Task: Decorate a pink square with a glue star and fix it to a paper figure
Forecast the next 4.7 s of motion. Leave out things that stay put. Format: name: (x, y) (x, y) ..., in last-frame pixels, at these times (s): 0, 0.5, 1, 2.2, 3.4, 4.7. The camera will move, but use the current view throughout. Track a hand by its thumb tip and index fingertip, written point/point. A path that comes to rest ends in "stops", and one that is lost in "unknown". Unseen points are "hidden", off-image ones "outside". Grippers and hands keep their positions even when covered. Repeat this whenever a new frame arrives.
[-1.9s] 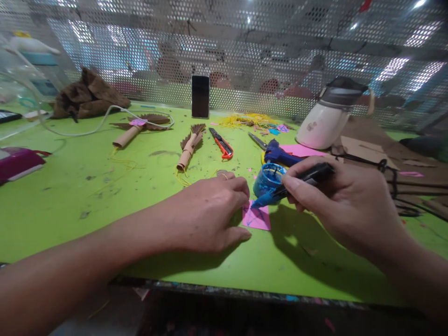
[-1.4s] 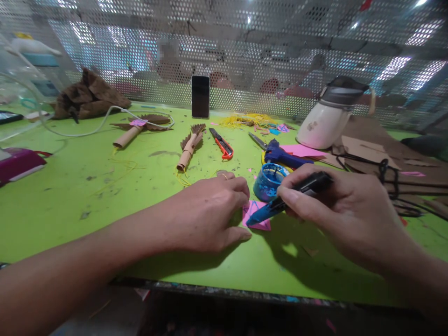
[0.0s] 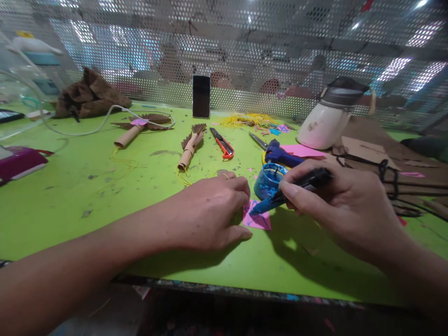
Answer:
black marker with blue-coated tip: (290, 191) (298, 183) (299, 185) (296, 188) (335, 156) (300, 166)
right hand: (285, 188)/(288, 197) (292, 176)/(296, 188) (289, 177)/(296, 190) (289, 187)/(293, 194) (334, 144)/(331, 154) (293, 164)/(295, 169)

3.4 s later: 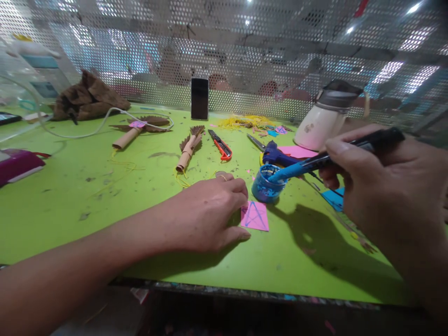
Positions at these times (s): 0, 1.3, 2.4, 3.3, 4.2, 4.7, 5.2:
black marker with blue-coated tip: (329, 158) (296, 167) (312, 179) (295, 186) (288, 183) (288, 185) (288, 193)
right hand: (328, 146)/(325, 156) (289, 166)/(291, 170) (305, 168)/(308, 179) (288, 180)/(295, 192) (282, 181)/(287, 188) (282, 183)/(286, 191) (284, 191)/(286, 201)

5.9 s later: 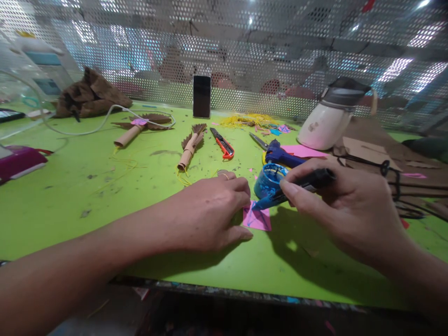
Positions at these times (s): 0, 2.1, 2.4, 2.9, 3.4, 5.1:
black marker with blue-coated tip: (293, 189) (296, 193) (292, 194) (297, 194) (298, 193) (305, 161)
right hand: (287, 188)/(290, 195) (290, 189)/(292, 198) (289, 191)/(290, 202) (291, 188)/(293, 198) (291, 188)/(294, 197) (296, 158)/(296, 164)

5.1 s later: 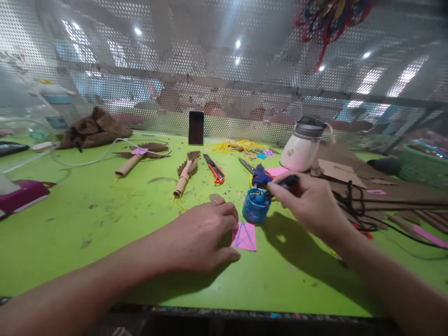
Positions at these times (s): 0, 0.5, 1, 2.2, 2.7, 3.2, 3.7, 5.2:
small pink paper square: (244, 236) (243, 235) hidden (245, 238) (244, 236) (246, 240) (247, 235) (233, 211)
right hand: (272, 186)/(273, 190) (272, 202)/(266, 180) (305, 184)/(296, 188) (288, 187)/(287, 194) (280, 242)/(268, 246) (257, 235)/(254, 236) (255, 228)/(259, 234) (270, 216)/(275, 209)

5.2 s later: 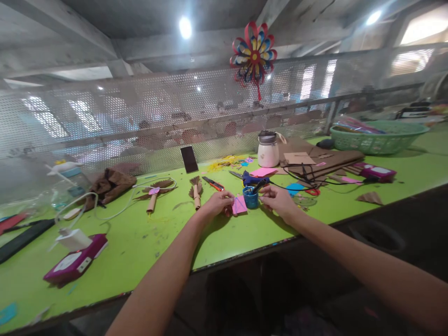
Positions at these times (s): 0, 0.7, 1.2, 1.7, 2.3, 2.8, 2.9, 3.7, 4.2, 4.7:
small pink paper square: (239, 204) (236, 201) (234, 196) (237, 196) (242, 200) (242, 199) (242, 199) (242, 200) (241, 199) (239, 198)
black marker with blue-coated tip: (259, 187) (248, 182) (253, 178) (258, 171) (255, 172) (253, 174) (253, 174) (253, 175) (254, 172) (255, 177)
right hand: (260, 199)/(262, 194) (244, 181)/(247, 183) (250, 174)/(256, 178) (255, 161)/(261, 169) (256, 161)/(262, 169) (254, 164)/(259, 172) (254, 165)/(258, 172) (253, 165)/(257, 173) (255, 163)/(260, 171) (251, 170)/(259, 177)

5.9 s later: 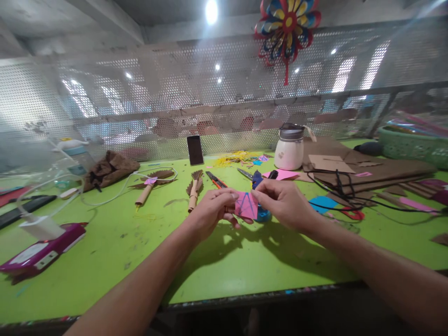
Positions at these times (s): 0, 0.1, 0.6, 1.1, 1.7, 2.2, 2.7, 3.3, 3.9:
small pink paper square: (246, 205) (246, 207) (249, 209) (250, 216) (255, 231) stops
black marker with blue-coated tip: (270, 179) (270, 179) (270, 179) (268, 188) (272, 195) (272, 189) (280, 176) (265, 205) (264, 205)
left hand: (243, 198)/(245, 206) (243, 198)/(242, 208) (245, 200)/(246, 211) (246, 210)/(247, 209) (247, 225)/(249, 224) (250, 225)/(249, 227) (249, 226)/(249, 227) (246, 227)/(245, 230) (243, 227)/(246, 231)
right hand: (254, 195)/(259, 205) (254, 197)/(259, 206) (270, 176)/(276, 190) (277, 172)/(274, 172) (264, 181)/(266, 188) (267, 198)/(267, 196) (275, 167)/(278, 175) (257, 207)/(261, 211) (255, 209)/(259, 210)

